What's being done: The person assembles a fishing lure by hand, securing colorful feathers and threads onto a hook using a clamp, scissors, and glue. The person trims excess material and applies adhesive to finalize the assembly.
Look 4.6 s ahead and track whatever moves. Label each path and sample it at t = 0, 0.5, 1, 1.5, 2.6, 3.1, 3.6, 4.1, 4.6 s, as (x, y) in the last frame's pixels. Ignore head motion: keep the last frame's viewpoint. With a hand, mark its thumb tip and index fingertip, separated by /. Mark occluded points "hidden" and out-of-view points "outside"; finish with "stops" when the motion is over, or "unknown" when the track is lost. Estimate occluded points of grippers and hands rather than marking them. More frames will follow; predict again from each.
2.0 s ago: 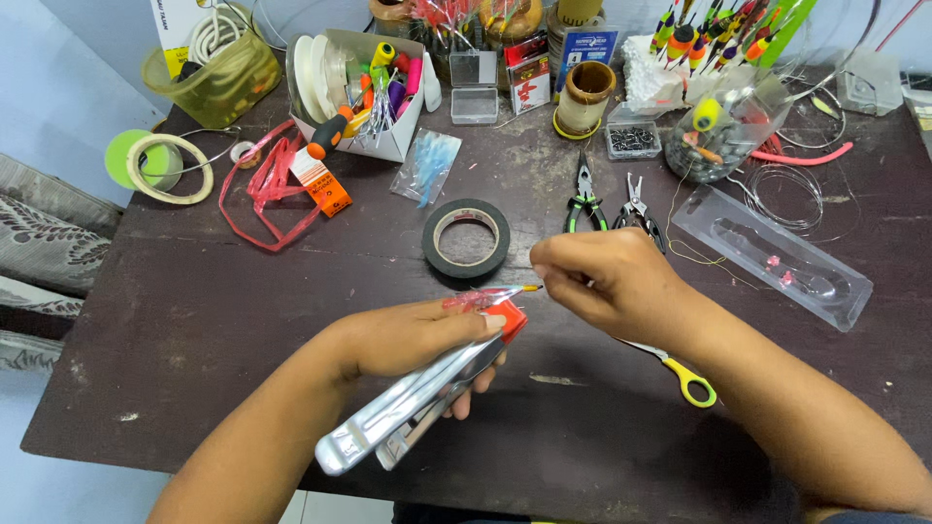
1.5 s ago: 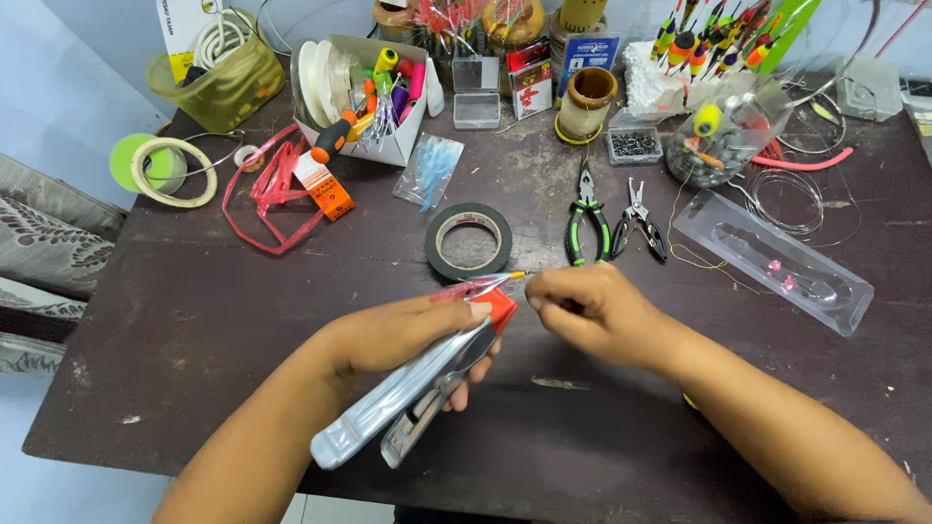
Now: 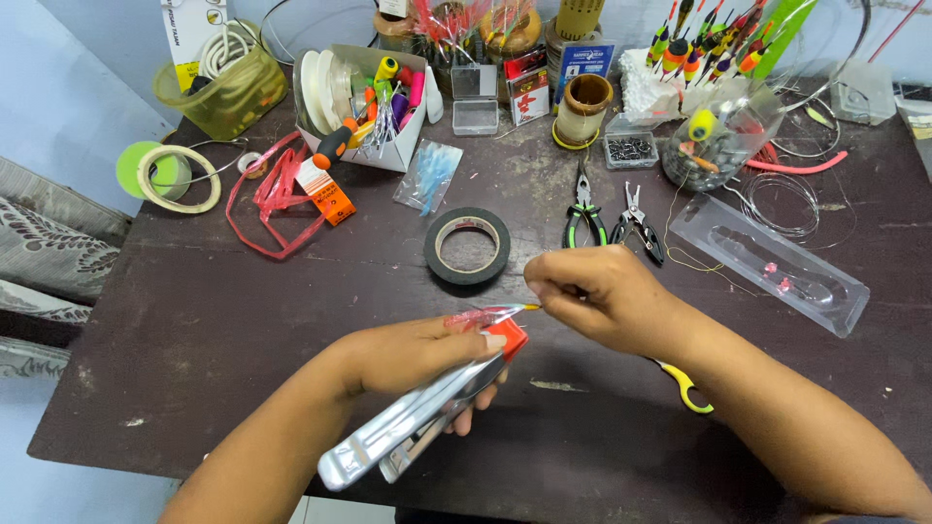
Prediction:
silver and orange stapler used as a clamp: (425, 403) (455, 385) (501, 351) (523, 331) (551, 321) (552, 316) (536, 334) (520, 351) (517, 384)
feathered hook lure with yellow wrap: (502, 311) (490, 273) (518, 280) (529, 291) (551, 299) (555, 300) (563, 296) hidden hidden
left hand: (510, 347)/(494, 399) (505, 320)/(503, 345) (541, 329)/(512, 292) (556, 334)/(533, 286) (537, 304)/(553, 291) (542, 301)/(554, 297) (549, 291)/(553, 292) (513, 278)/(524, 284) (550, 295)/(554, 303)
right hand: (538, 291)/(538, 296) (538, 303)/(523, 304) (548, 310)/(536, 315) (557, 328)/(538, 330) (565, 341)/(546, 343) (583, 334)/(572, 341) (584, 352)/(606, 276) (622, 324)/(606, 321) (667, 307)/(666, 249)

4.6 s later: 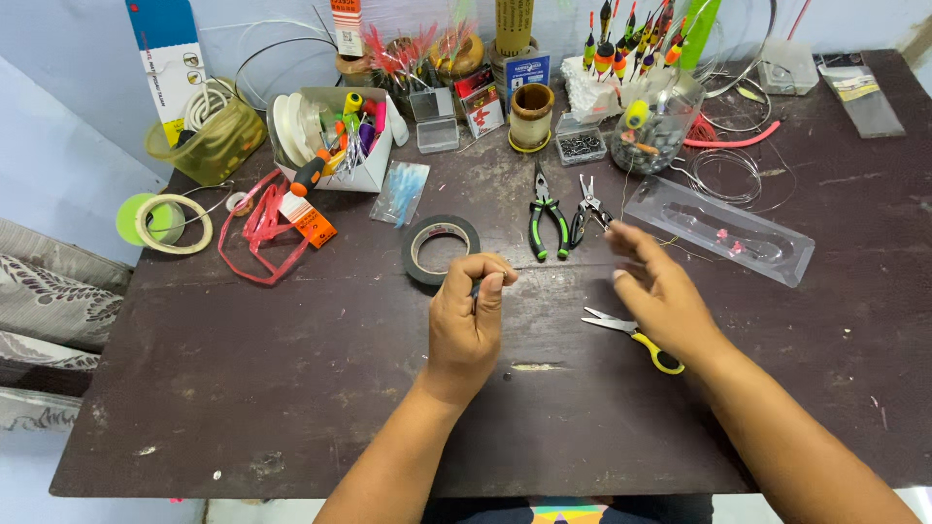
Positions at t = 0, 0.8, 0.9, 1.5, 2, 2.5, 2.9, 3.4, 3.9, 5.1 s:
silver and orange stapler used as a clamp: (473, 353) (469, 405) (465, 405) (446, 405) (442, 405) (441, 396) (457, 381) (452, 376) (452, 377) (446, 362)
feathered hook lure with yellow wrap: hidden (479, 331) (477, 331) (480, 306) (468, 309) (466, 295) (488, 276) (480, 270) (486, 268) (470, 263)
green and black long-nose pliers: (545, 210) (545, 210) (545, 210) (545, 210) (545, 210) (558, 235) (551, 262) (529, 218) (499, 236) (507, 197)
left hand: (494, 272)/(501, 280) (469, 325)/(487, 335) (466, 328)/(484, 339) (473, 298)/(490, 319) (459, 297)/(479, 317) (458, 286)/(477, 306) (482, 267)/(497, 289) (473, 260)/(489, 282) (478, 261)/(493, 282) (458, 250)/(486, 277)
right hand: (619, 279)/(610, 227) (528, 259)/(512, 270) (545, 241)/(532, 252) (604, 271)/(610, 258) (539, 274)/(548, 246) (565, 240)/(568, 251) (587, 270)/(570, 285) (555, 230)/(549, 246) (509, 253)/(522, 250) (546, 209)/(543, 187)

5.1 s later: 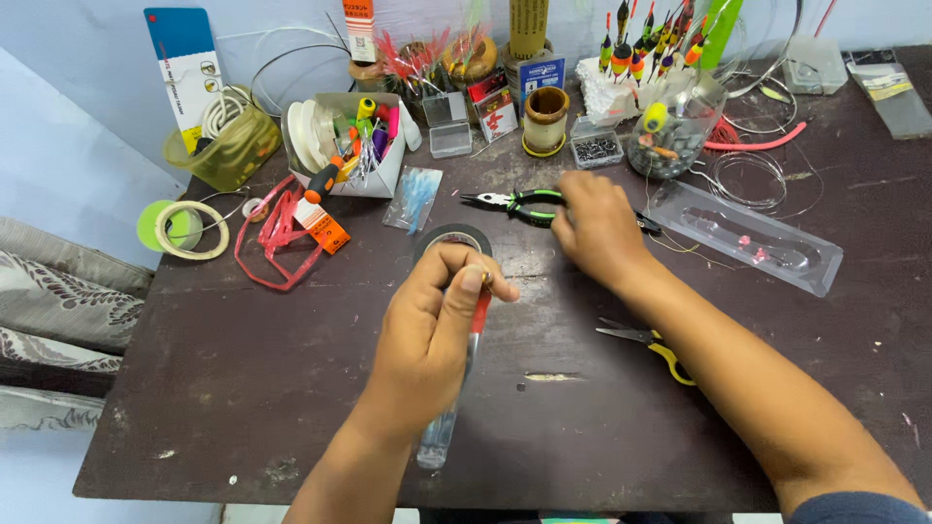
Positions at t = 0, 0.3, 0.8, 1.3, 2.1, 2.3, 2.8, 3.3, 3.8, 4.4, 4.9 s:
silver and orange stapler used as a clamp: (460, 378) (477, 367) (487, 393) (469, 385) (443, 375) (443, 378) (441, 384) (441, 381) (441, 378) (491, 365) (486, 368)
feathered hook lure with yellow wrap: (485, 277) (523, 229) (508, 307) hidden hidden hidden hidden (533, 344) (536, 347) (527, 346) (525, 346)
left hand: (473, 265)/(502, 291) (511, 221)/(535, 244) (494, 305)/(512, 310) (520, 354)/(531, 351) (515, 328)/(527, 327) (519, 329)/(531, 327) (527, 336)/(537, 342) (524, 345)/(536, 340) (526, 353)/(535, 343) (518, 353)/(525, 343) (518, 351)/(527, 340)
right hand: (561, 214)/(558, 192) (557, 229)/(520, 210) (600, 327)/(577, 312) (550, 330)/(511, 346) (548, 374)/(539, 359) (549, 378)/(539, 367) (554, 353)/(545, 373) (552, 317)/(548, 339) (539, 310)/(549, 337) (524, 312)/(538, 334) (523, 310)/(535, 334)

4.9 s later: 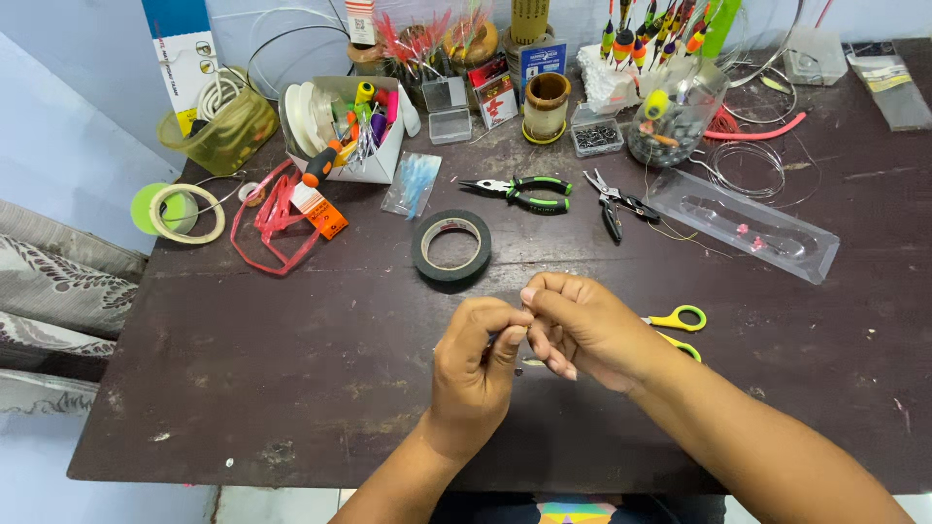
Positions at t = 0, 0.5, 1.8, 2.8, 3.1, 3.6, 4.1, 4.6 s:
silver and orange stapler used as a clamp: (485, 349) (456, 362) (436, 332) (470, 354) (475, 361) stops
feathered hook lure with yellow wrap: (524, 327) (451, 271) (412, 230) (489, 274) (488, 287) (491, 297) stops
left hand: (516, 333)/(526, 322) (436, 264)/(457, 271) (397, 225)/(421, 226) (474, 269)/(493, 274) (475, 284)/(492, 286) (478, 296)/(492, 294) (483, 296)/(492, 293) (474, 293)/(480, 298)
right hand: (521, 295)/(533, 319) (500, 294)/(497, 212) (657, 306)/(639, 293) (673, 248)/(657, 207) (577, 283)/(545, 240) (512, 307)/(497, 304) (507, 300)/(505, 308) (499, 305)/(495, 298)

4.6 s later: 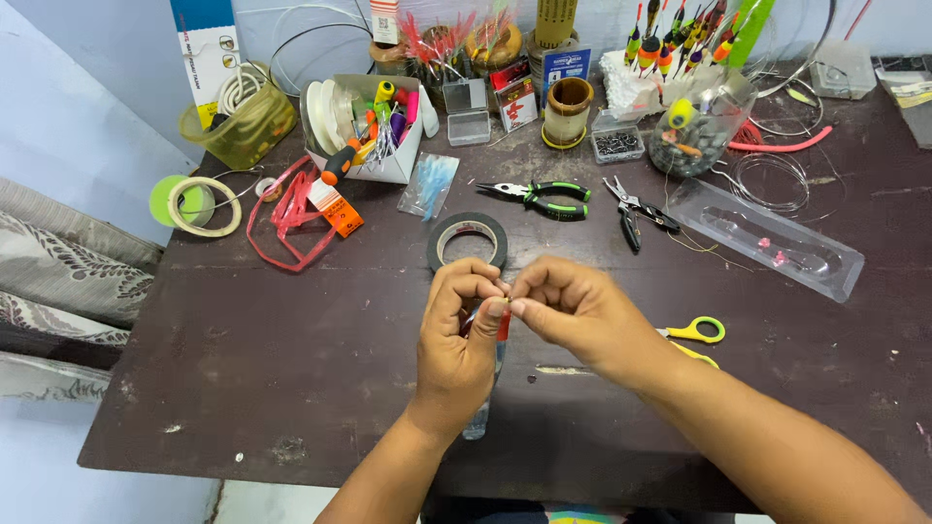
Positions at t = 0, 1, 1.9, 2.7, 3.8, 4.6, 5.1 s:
feathered hook lure with yellow wrap: (507, 298) (490, 293) (530, 344) (561, 376) hidden (533, 373) (518, 348)
left hand: (492, 296)/(496, 301) (476, 287)/(491, 291) (519, 349)/(528, 341) (553, 369)/(561, 372) (563, 381)/(575, 384) (525, 363)/(527, 376) (512, 341)/(517, 353)
right hand: (514, 308)/(510, 302) (600, 284)/(585, 262) (564, 278)/(544, 292) (595, 374)/(587, 396) (585, 362)/(582, 388) (589, 376)/(537, 320) (549, 332)/(512, 292)

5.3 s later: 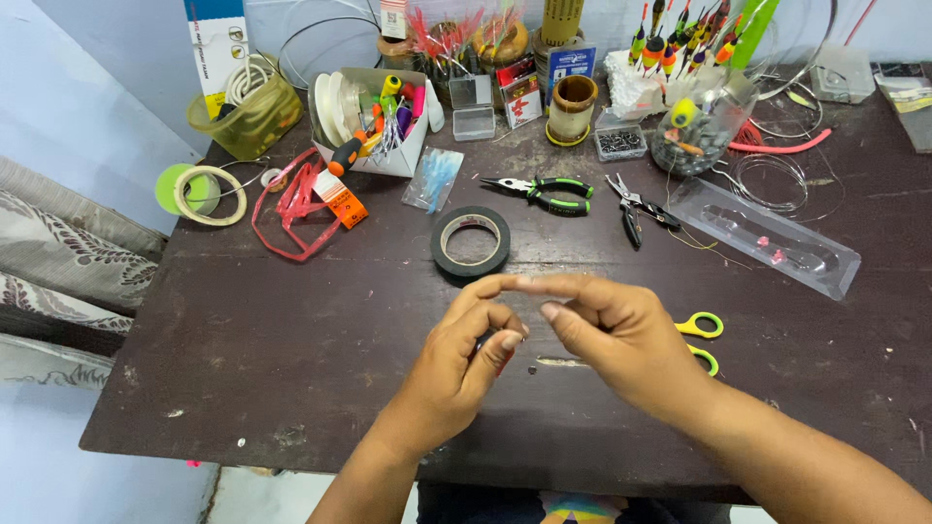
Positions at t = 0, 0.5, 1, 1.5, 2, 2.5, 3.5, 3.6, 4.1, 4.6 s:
silver and orange stapler used as a clamp: hidden (474, 368) (469, 367) (432, 454) (472, 382) (470, 376) hidden hidden (481, 368) (479, 363)
feathered hook lure with yellow wrap: (520, 338) (485, 338) (484, 324) (485, 324) (485, 324) (484, 324) (500, 349) (499, 348) (496, 345) (491, 342)
left hand: (512, 335)/(519, 342) (473, 337)/(490, 336) (469, 317)/(486, 329) (476, 325)/(496, 326) (473, 318)/(494, 329) (471, 313)/(494, 319) (488, 341)/(508, 347) (494, 343)/(505, 347) (482, 339)/(500, 345) (481, 335)/(494, 330)
right hand: (544, 314)/(514, 284) (523, 348)/(495, 338) (508, 359)/(490, 348) (493, 376)/(488, 387) (502, 316)/(502, 323) (519, 308)/(517, 318) (522, 367)/(500, 371) (522, 358)/(517, 361) (525, 322)/(514, 330) (519, 315)/(512, 325)

